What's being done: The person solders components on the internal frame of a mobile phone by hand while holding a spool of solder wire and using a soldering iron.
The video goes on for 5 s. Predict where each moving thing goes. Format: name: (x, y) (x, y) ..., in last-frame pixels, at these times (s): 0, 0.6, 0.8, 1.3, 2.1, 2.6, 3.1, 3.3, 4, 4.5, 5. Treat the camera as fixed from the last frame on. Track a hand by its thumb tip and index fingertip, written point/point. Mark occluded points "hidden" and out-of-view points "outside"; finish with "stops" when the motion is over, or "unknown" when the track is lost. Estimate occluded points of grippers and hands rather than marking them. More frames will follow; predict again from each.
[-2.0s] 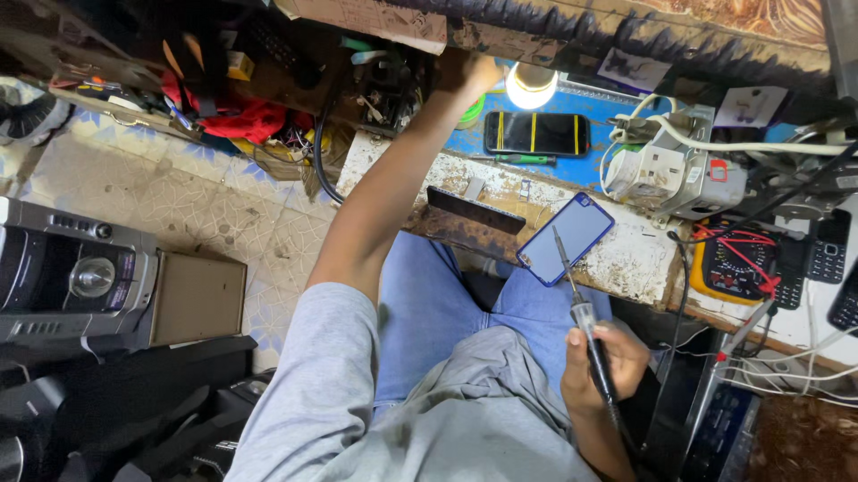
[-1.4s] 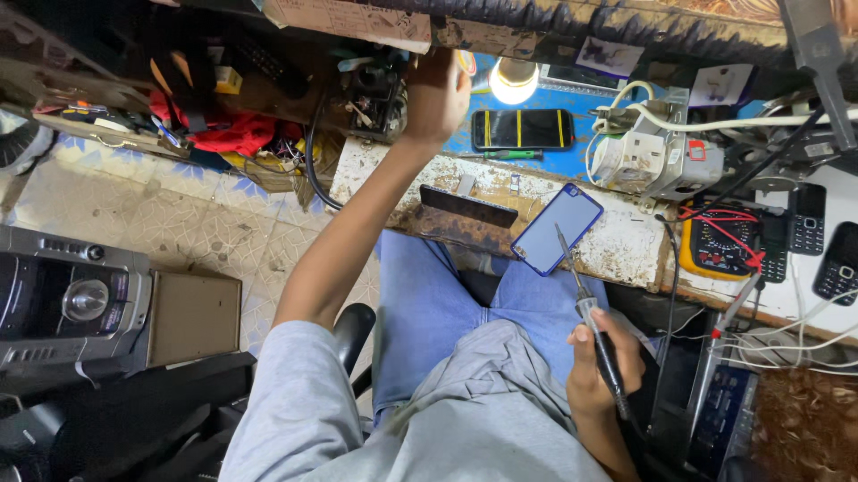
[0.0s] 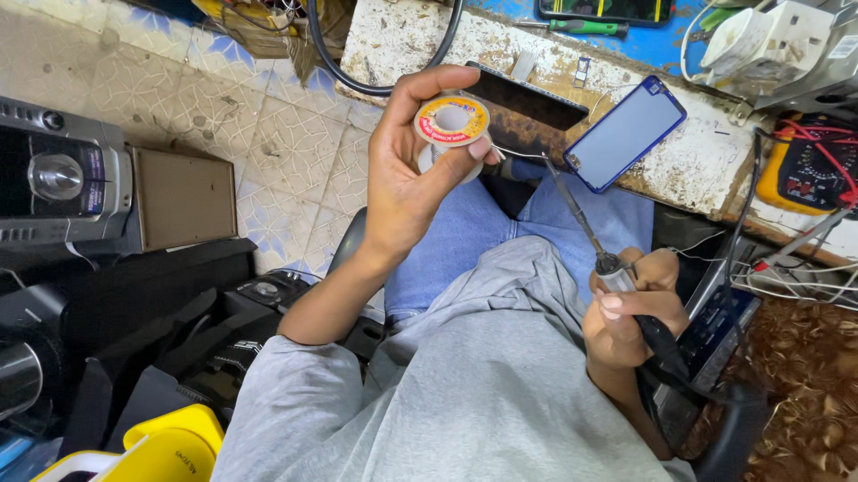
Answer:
soldering iron with black handle: (617, 278) (619, 285) (619, 286) (620, 286) (620, 288) (651, 287) outside outside (847, 167) (717, 209) (684, 210)
solder wire spool with orange label: (452, 125) (454, 126) (457, 127) (461, 127) (460, 129) (452, 116) (388, 66) (386, 63) (391, 67) stops
left hand: (489, 142)/(467, 81) (492, 142)/(470, 81) (493, 142)/(472, 82) (497, 144)/(479, 82) (497, 147)/(478, 84) (483, 129)/(466, 70) (402, 67)/(391, 43) stops
right hand: (620, 305)/(612, 304) (622, 310)/(614, 315) (621, 310)/(616, 314) (621, 308)/(616, 314) (619, 309)/(615, 318) (646, 311)/(648, 314) (848, 88)/outside (856, 93)/outside (791, 179)/outside (709, 237)/(743, 202) (688, 239)/(707, 204)

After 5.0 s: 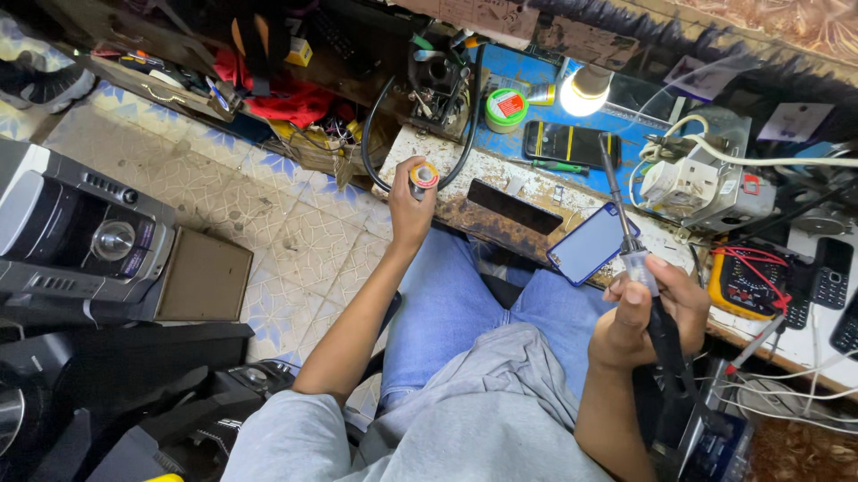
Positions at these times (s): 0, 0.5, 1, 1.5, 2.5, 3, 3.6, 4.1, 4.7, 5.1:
soldering iron with black handle: (638, 269) (636, 270) (634, 270) (626, 269) (614, 266) (636, 230) (640, 213) (630, 226) (618, 227) (624, 236)
left hand: (431, 178)/(423, 160) (431, 178)/(425, 160) (432, 177)/(425, 160) (432, 178)/(425, 160) (436, 184)/(415, 153) (422, 181)/(410, 152) (452, 188)/(440, 156) (493, 177)/(495, 182) (489, 181)/(491, 186) (486, 178)/(489, 186)
right hand: (642, 287)/(655, 268) (643, 288)/(654, 269) (642, 288)/(652, 270) (634, 287)/(645, 268) (606, 270)/(633, 268) (649, 222)/(641, 248) (653, 205)/(641, 233) (639, 220)/(633, 238) (620, 219)/(619, 246) (627, 227)/(624, 252)

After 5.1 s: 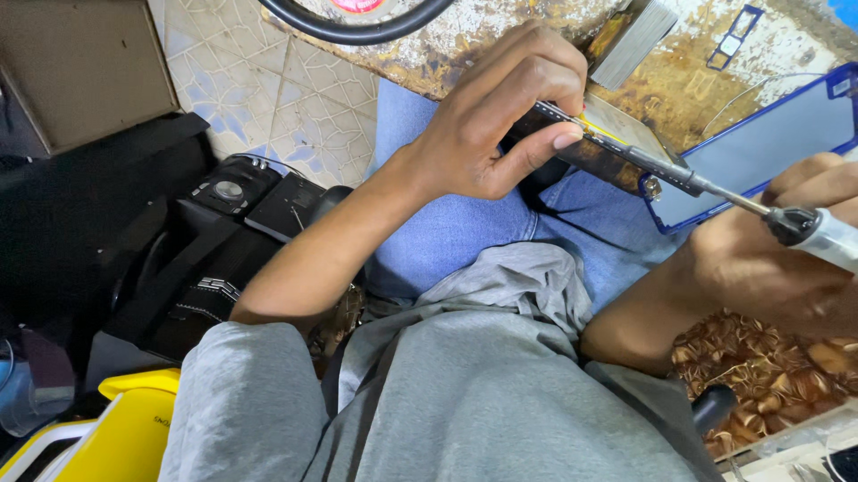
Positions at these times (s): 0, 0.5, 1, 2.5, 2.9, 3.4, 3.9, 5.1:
soldering iron with black handle: (828, 238) (827, 241) (825, 245) (822, 253) (820, 259) (819, 260) (821, 260) outside
opened black smartphone body: (599, 139) (600, 139) (600, 139) (603, 142) (608, 142) (609, 141) (610, 140) (634, 96)
left hand: (570, 128)/(570, 116) (572, 127)/(572, 115) (570, 128)/(571, 116) (570, 121)/(573, 109) (574, 111)/(579, 103) (573, 111)/(579, 99) (573, 111)/(578, 103) (626, 91)/(615, 72)
right hand: outside/(799, 248) (856, 228)/(791, 245) (848, 227)/(788, 245) outside/(800, 274) outside/(795, 286) (852, 298)/(794, 278) (854, 259)/(800, 278) outside

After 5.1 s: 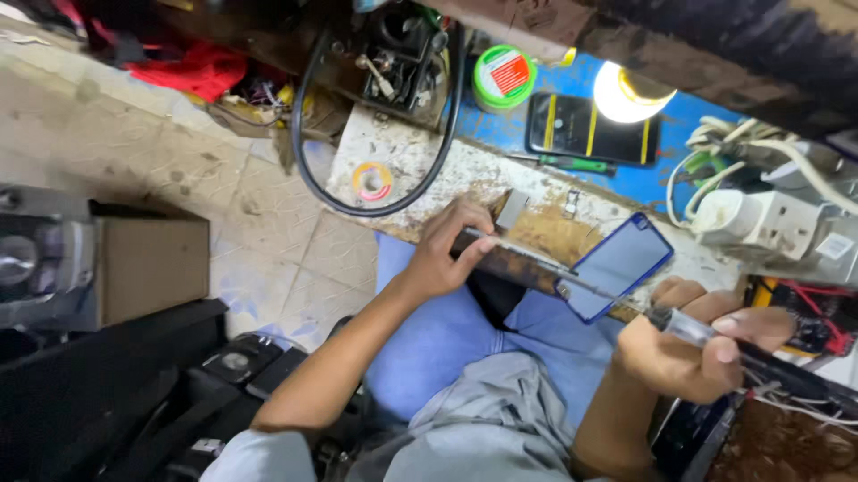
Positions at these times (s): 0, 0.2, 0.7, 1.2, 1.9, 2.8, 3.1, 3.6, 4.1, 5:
soldering iron with black handle: (686, 327) (712, 368) (716, 397) (727, 424) (718, 417) (726, 423) (723, 421) (723, 399) (705, 376) (732, 424)
opened black smartphone body: (517, 252) (523, 261) stops
left hand: (487, 240)/(488, 236) (492, 247)/(491, 238) (489, 255)/(484, 241) (490, 253)/(484, 241) (494, 260)/(486, 247) (493, 261)/(491, 236) (495, 261)/(494, 247) (482, 255)/(492, 249) (490, 256)/(493, 218) (498, 266)/(492, 219)
right hand: (718, 329)/(721, 329) (750, 376)/(752, 371) (758, 413)/(765, 405) (773, 444)/(771, 426) (764, 435)/(763, 421) (778, 444)/(772, 430) (773, 440)/(768, 426) (763, 409)/(775, 406) (746, 387)/(753, 381) (782, 445)/(779, 432)

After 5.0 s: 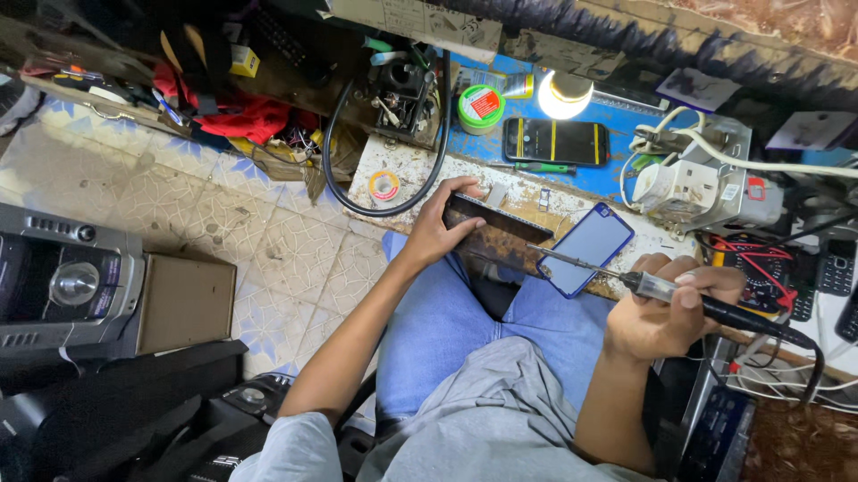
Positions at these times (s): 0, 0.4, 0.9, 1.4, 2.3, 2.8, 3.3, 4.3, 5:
soldering iron with black handle: (654, 287) (663, 289) (656, 288) (656, 287) (652, 283) (652, 283) (649, 283) (644, 270) (570, 257)
solder wire spool with orange label: (383, 186) (383, 186) (383, 186) (383, 186) (383, 186) (383, 186) (383, 186) (389, 184) (385, 230)
left hand: (483, 220)/(476, 182) (483, 220)/(477, 182) (484, 220)/(477, 182) (484, 219)/(477, 181) (474, 210)/(474, 184) (472, 208)/(474, 182) (463, 205)/(468, 182) (416, 198)/(379, 172) (423, 226)/(402, 222)
right hand: (685, 287)/(689, 289) (698, 292)/(698, 294) (689, 289)/(689, 290) (689, 287)/(690, 288) (680, 282)/(682, 284) (682, 285)/(683, 284) (679, 282)/(682, 284) (668, 268)/(667, 268) (589, 253)/(572, 254)

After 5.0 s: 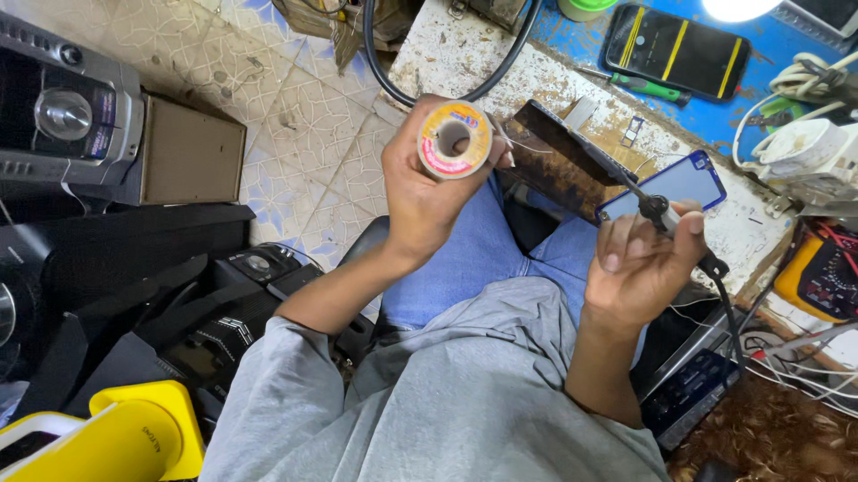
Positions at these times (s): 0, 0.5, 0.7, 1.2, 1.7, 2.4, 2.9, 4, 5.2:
soldering iron with black handle: (666, 218) (664, 225) (664, 226) (665, 227) (739, 247) (829, 327) (815, 316) outside outside
solder wire spool with orange label: (454, 139) (467, 150) (467, 151) (469, 152) (464, 66) (464, 66) (466, 73) (472, 69) (476, 69)
left hand: (507, 145)/(477, 131) (502, 158)/(482, 131) (500, 158)/(481, 131) (506, 162)/(487, 133) (488, 93)/(478, 42) (480, 61)/(470, 28) (480, 79)/(465, 30) (481, 80)/(472, 43) (490, 82)/(479, 46)
right hand: (693, 220)/(671, 216) (692, 226)/(668, 219) (693, 227)/(669, 220) (695, 227)/(671, 223) (774, 259)/(757, 241) outside/(854, 327) (855, 340)/(837, 315) outside outside

